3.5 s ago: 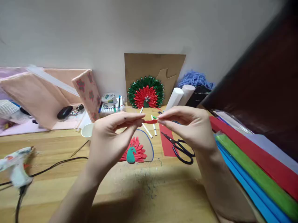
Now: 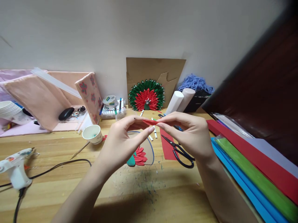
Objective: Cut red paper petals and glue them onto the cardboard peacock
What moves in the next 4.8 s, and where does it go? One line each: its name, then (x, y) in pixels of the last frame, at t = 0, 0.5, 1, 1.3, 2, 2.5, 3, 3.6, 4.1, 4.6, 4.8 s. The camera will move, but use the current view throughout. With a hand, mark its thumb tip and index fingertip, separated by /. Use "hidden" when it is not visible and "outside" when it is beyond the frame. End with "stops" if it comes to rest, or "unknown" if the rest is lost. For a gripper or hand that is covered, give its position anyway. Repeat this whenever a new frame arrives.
red paper petal: (150, 123) (148, 121) (149, 127) (150, 128) (156, 127) (157, 125) (153, 134) (142, 141) (141, 141) stops
left hand: (154, 130)/(155, 124) (150, 124)/(151, 126) (148, 127)/(149, 132) (148, 128)/(150, 134) (159, 133)/(161, 139) (159, 134)/(161, 139) (154, 139)/(153, 145) (117, 114)/(117, 121) (103, 107)/(107, 116) (99, 107)/(105, 113) (100, 107)/(106, 112)
right hand: (160, 125)/(158, 123) (154, 126)/(155, 126) (150, 127)/(150, 128) (152, 126)/(153, 128) (155, 121)/(156, 121) (157, 119)/(158, 118) (152, 127)/(151, 128) (141, 138)/(141, 138) (141, 140)/(141, 141) stops

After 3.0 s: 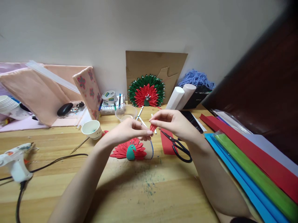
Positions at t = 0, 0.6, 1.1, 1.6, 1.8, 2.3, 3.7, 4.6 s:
red paper petal: (153, 128) (142, 136) (140, 137) (141, 139) (140, 139) (141, 139) (141, 137) (147, 129)
left hand: (154, 133)/(152, 140) (116, 108)/(116, 116) (101, 101)/(106, 110) (97, 100)/(103, 107) (98, 100)/(104, 106) (98, 101)/(103, 108) (100, 100)/(105, 107) (146, 132)/(145, 136)
right hand: (151, 122)/(151, 123) (140, 133)/(141, 134) (140, 135)/(141, 136) (142, 135)/(142, 134) (141, 137)/(141, 135) (142, 137)/(142, 137) (143, 134)/(144, 136) (147, 126)/(149, 125)

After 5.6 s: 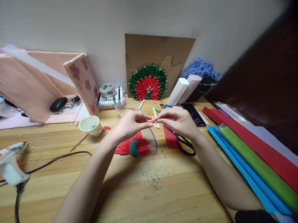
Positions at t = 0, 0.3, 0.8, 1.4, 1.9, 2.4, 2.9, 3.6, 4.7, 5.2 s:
red paper petal: (153, 121) (152, 122) (155, 119) (154, 119) (156, 119) (156, 118) (157, 118) stops
left hand: (156, 125)/(155, 122) (154, 120)/(155, 122) (156, 122)/(155, 122) (156, 120)/(155, 120) (159, 122)/(158, 121) (156, 119)/(158, 119) (155, 120)/(159, 119) stops
right hand: (157, 121)/(156, 120) (157, 121)/(155, 119) (157, 121)/(156, 118) (157, 123)/(156, 119) (157, 122)/(157, 119) (158, 122)/(157, 118) (158, 122)/(158, 117) (156, 120)/(158, 114) (155, 119)/(157, 112) (158, 118)/(159, 115)

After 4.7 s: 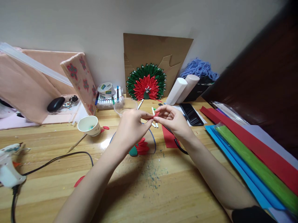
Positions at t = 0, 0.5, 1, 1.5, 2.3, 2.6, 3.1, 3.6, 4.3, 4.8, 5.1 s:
red paper petal: (156, 115) (157, 116) (159, 116) (163, 114) (158, 115) (157, 116) (156, 114) (157, 115) (145, 116) (42, 201) outside
left hand: (152, 119)/(155, 119) (152, 118)/(156, 119) (153, 120)/(156, 121) (147, 117)/(150, 117) (158, 118)/(157, 119) (157, 117)/(155, 118) (159, 116)/(156, 118) (157, 114)/(154, 117) (148, 117)/(144, 118) (37, 206)/(37, 205) outside
right hand: (154, 119)/(156, 112) (156, 118)/(157, 115) (156, 120)/(156, 116) (161, 116)/(162, 115) (160, 115)/(161, 113) (158, 118)/(158, 115) (158, 117)/(159, 118) (158, 116)/(159, 118) (155, 118)/(154, 119) (82, 177)/(88, 179) (14, 184)/(24, 172)

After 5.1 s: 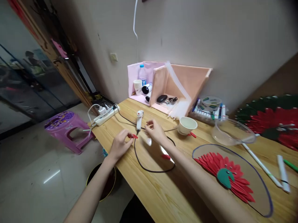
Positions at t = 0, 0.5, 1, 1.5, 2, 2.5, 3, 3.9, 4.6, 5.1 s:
red paper petal: (135, 136) (128, 131) (127, 130) (128, 130) (128, 130) (128, 130) (127, 129) (156, 126) (276, 187) (296, 194)
white hot glue gun: (140, 118) (142, 117) (145, 134) (144, 135) (144, 135) (144, 135) (143, 135) (141, 115) stops
left hand: (132, 138)/(133, 138) (129, 131)/(130, 131) (126, 130)/(125, 128) (127, 130)/(125, 129) (127, 130)/(125, 129) (127, 130)/(125, 129) (126, 130)/(123, 128) (152, 124)/(150, 117) (262, 181)/(258, 172) (227, 161)/(227, 160)
right hand: (145, 126)/(147, 123) (138, 119)/(139, 121) (141, 138)/(140, 141) (141, 139)/(140, 145) (141, 139)/(142, 146) (141, 139)/(142, 146) (141, 139)/(139, 144) (152, 126)/(152, 126) (274, 183)/(256, 177) (297, 199)/(288, 198)

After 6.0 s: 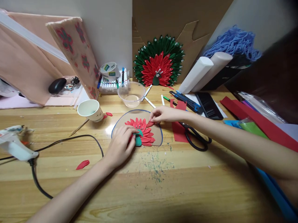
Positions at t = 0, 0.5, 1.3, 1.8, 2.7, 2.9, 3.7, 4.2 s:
right hand: (153, 121)/(151, 123) (149, 123)/(148, 124) (150, 123)/(147, 122) (156, 131)/(153, 131) (150, 123)/(148, 124) (148, 123)/(148, 124) (148, 124)/(150, 126) (149, 124)/(151, 125)

